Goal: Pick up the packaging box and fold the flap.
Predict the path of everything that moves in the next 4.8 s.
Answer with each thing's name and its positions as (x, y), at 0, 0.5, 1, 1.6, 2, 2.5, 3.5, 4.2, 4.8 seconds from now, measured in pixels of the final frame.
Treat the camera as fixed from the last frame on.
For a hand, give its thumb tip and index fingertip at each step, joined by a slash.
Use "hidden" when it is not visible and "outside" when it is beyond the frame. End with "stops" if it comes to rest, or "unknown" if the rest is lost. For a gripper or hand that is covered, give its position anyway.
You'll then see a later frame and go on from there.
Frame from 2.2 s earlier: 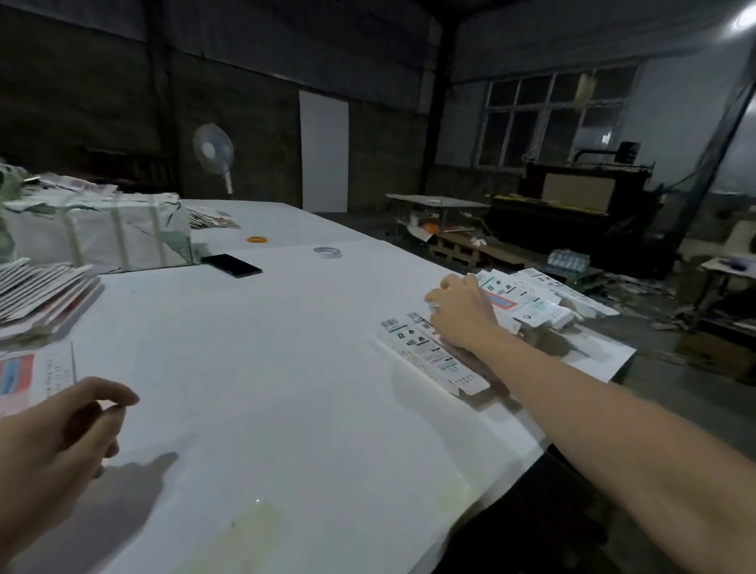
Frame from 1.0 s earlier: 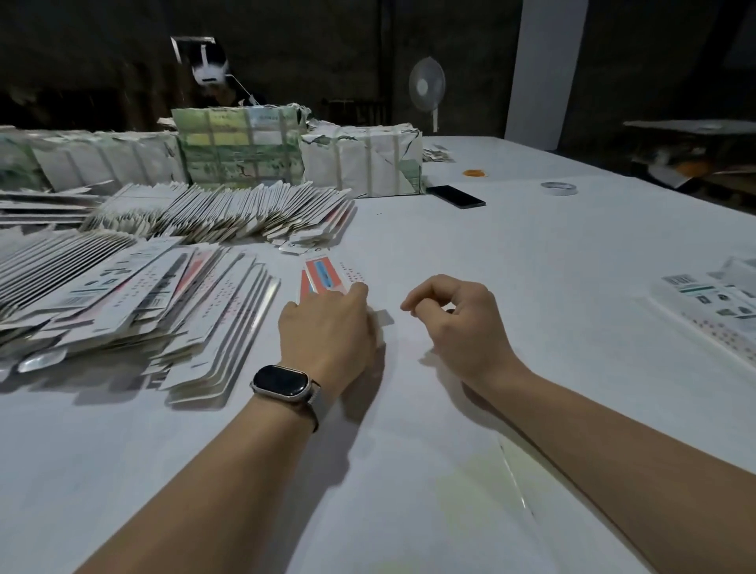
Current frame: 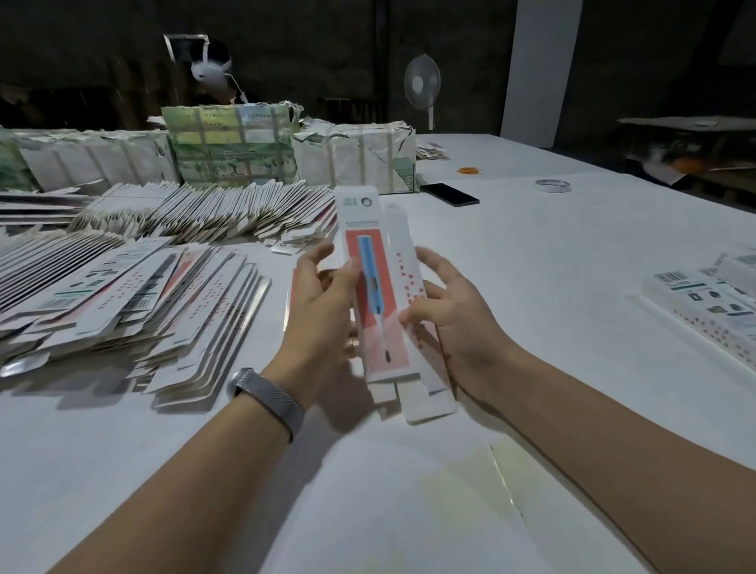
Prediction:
white and pink toothbrush packaging box: (387, 305) (384, 324) (381, 318) (390, 315) (387, 318) (389, 312) (381, 313) (404, 346) (408, 366)
left hand: (351, 257)/(345, 245) (351, 248)/(384, 259) (362, 250)/(395, 266) (351, 249)/(395, 272) (378, 252)/(396, 272) (379, 249)/(386, 269) (350, 242)/(344, 204) (396, 255)/(372, 216) (395, 256)/(395, 244)
right hand: (400, 312)/(405, 253) (380, 281)/(369, 258) (376, 292)/(369, 262) (390, 280)/(370, 283) (399, 276)/(376, 281) (380, 291)/(371, 253) (386, 292)/(363, 272) (404, 263)/(401, 213) (423, 269)/(410, 257)

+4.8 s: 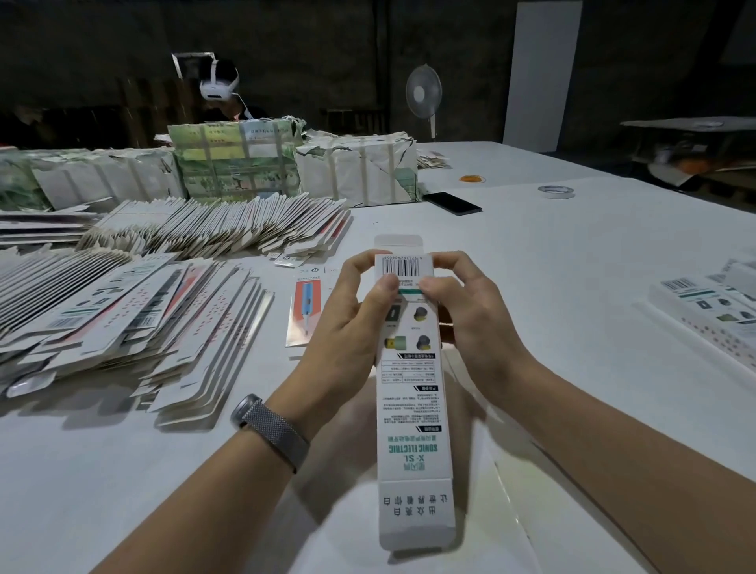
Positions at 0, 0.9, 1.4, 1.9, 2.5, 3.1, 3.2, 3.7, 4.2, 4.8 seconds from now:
white and pink toothbrush packaging box: (411, 379) (412, 384) (410, 393) (410, 396) (413, 418) (411, 424) (411, 425) (409, 419) (404, 404) (404, 402)
left hand: (394, 272)/(394, 259) (402, 274)/(389, 255) (399, 285)/(388, 272) (403, 290)/(394, 274) (422, 303)/(408, 289) (436, 314)/(423, 274) (432, 316)/(421, 273) (424, 308)/(418, 281) (406, 290)/(399, 268) (401, 285)/(394, 271)
right hand: (422, 284)/(410, 271) (426, 278)/(425, 246) (422, 283)/(408, 266) (421, 291)/(409, 271) (413, 283)/(416, 287) (418, 277)/(420, 287) (419, 278)/(421, 288) (418, 274)/(420, 287) (408, 281)/(416, 261) (413, 275)/(426, 274)

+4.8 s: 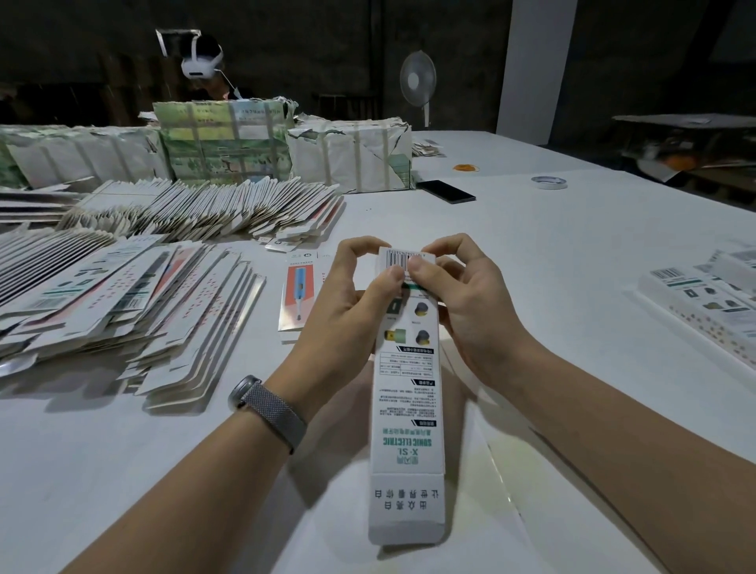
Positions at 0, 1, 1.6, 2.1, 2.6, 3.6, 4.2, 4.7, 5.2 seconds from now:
white and pink toothbrush packaging box: (406, 379) (490, 339) outside (720, 297) stops
white and pink toothbrush packaging box: (304, 292) (304, 292) (304, 292) (304, 292) (304, 292) (401, 272) (368, 324) (371, 330) (399, 325)
left hand: (398, 267)/(391, 253) (342, 251)/(366, 256) unknown
right hand: (410, 259)/(423, 258) (416, 292)/(414, 240) outside (650, 277)/(629, 261) (393, 292)/(372, 283) (420, 252)/(427, 232) (366, 286)/(356, 261) (372, 288)/(357, 257) (397, 257)/(379, 228)

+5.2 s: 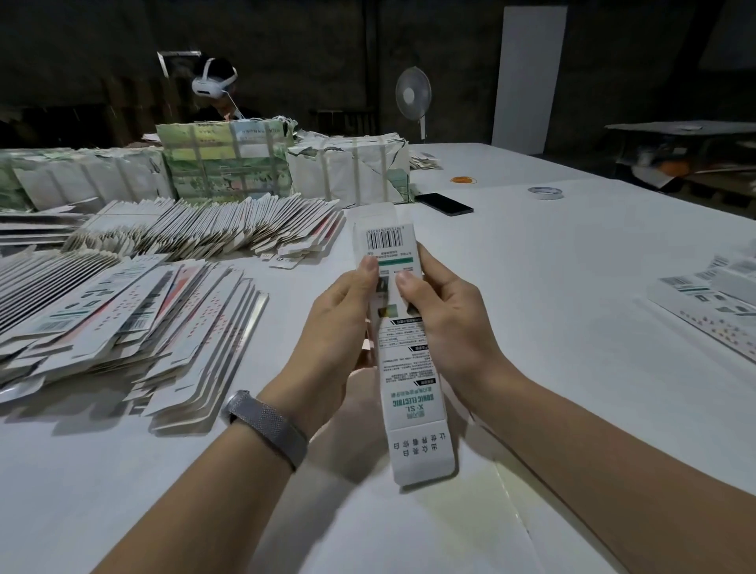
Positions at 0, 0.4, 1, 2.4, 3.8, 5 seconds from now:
white and pink toothbrush packaging box: (402, 343) (406, 351) (398, 355) (399, 379) (415, 383) (407, 387)
left hand: (371, 256)/(401, 273) (376, 270)/(381, 270) (363, 270)/(355, 242) (359, 292)/(372, 264) (385, 293)/(401, 266) (385, 289)/(397, 259)
right hand: (398, 274)/(380, 246) (405, 280)/(381, 257) (394, 281)/(400, 241) (400, 296)/(387, 268) (410, 281)/(396, 264) (411, 267)/(407, 271)

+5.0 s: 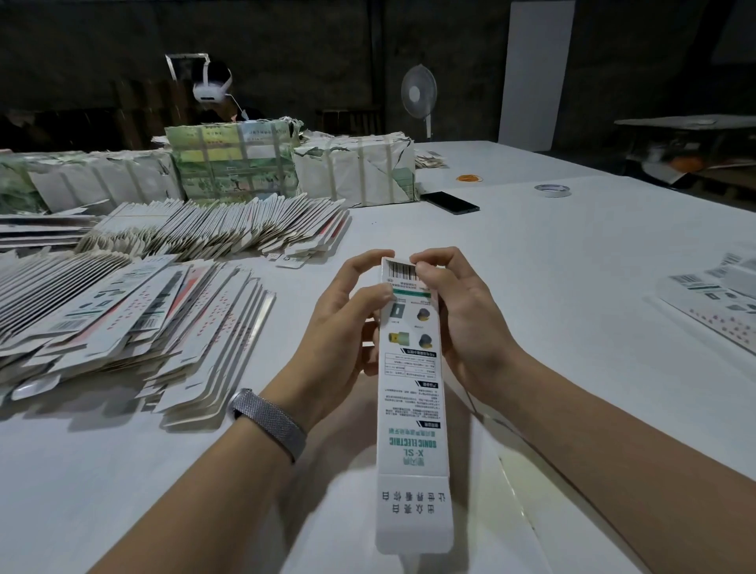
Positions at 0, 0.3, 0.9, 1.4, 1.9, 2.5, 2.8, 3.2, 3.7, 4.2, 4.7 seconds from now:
white and pink toothbrush packaging box: (412, 385) (415, 388) (402, 396) (398, 393) (394, 395) (395, 383) (397, 383) (398, 381) (411, 358) (411, 294) (435, 348)
left hand: (391, 287)/(402, 258) (393, 288)/(404, 258) (400, 299)/(412, 268) (407, 305)/(413, 260) (405, 306)/(413, 265) (380, 292)/(386, 263) (382, 290)/(389, 261) (382, 289)/(388, 260) (369, 276)/(363, 256) (373, 269)/(350, 253) (383, 291)/(392, 255)
right hand: (416, 266)/(412, 269) (417, 268)/(413, 266) (412, 281)/(408, 284) (423, 267)/(425, 281) (422, 268)/(417, 280) (404, 275)/(413, 255) (406, 273)/(420, 266) (407, 272)/(420, 268) (368, 306)/(387, 249) (385, 305)/(390, 249) (381, 321)/(398, 211)

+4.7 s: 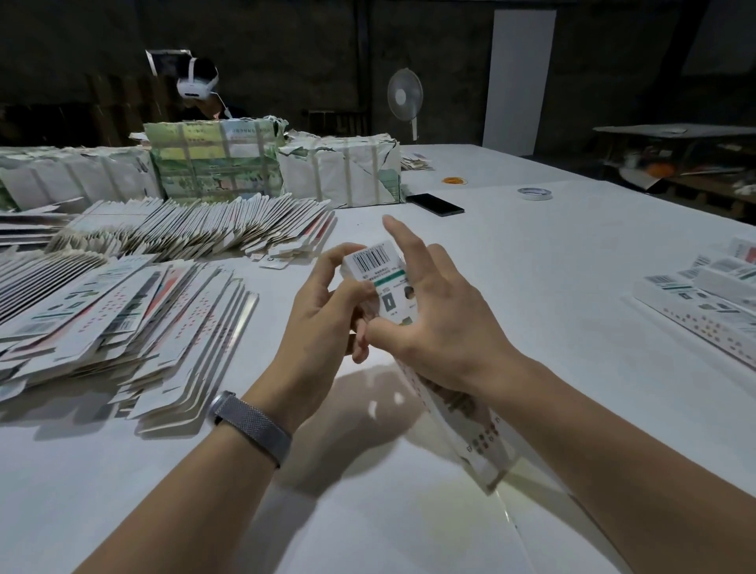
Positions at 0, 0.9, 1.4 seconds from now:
white and pink toothbrush packaging box: (419, 349) (664, 287) (739, 331)
left hand: (367, 292)/(376, 255) (358, 304)/(378, 286) (359, 320)/(370, 313)
right hand: (365, 322)/(382, 211) (627, 273)/(628, 233) outside

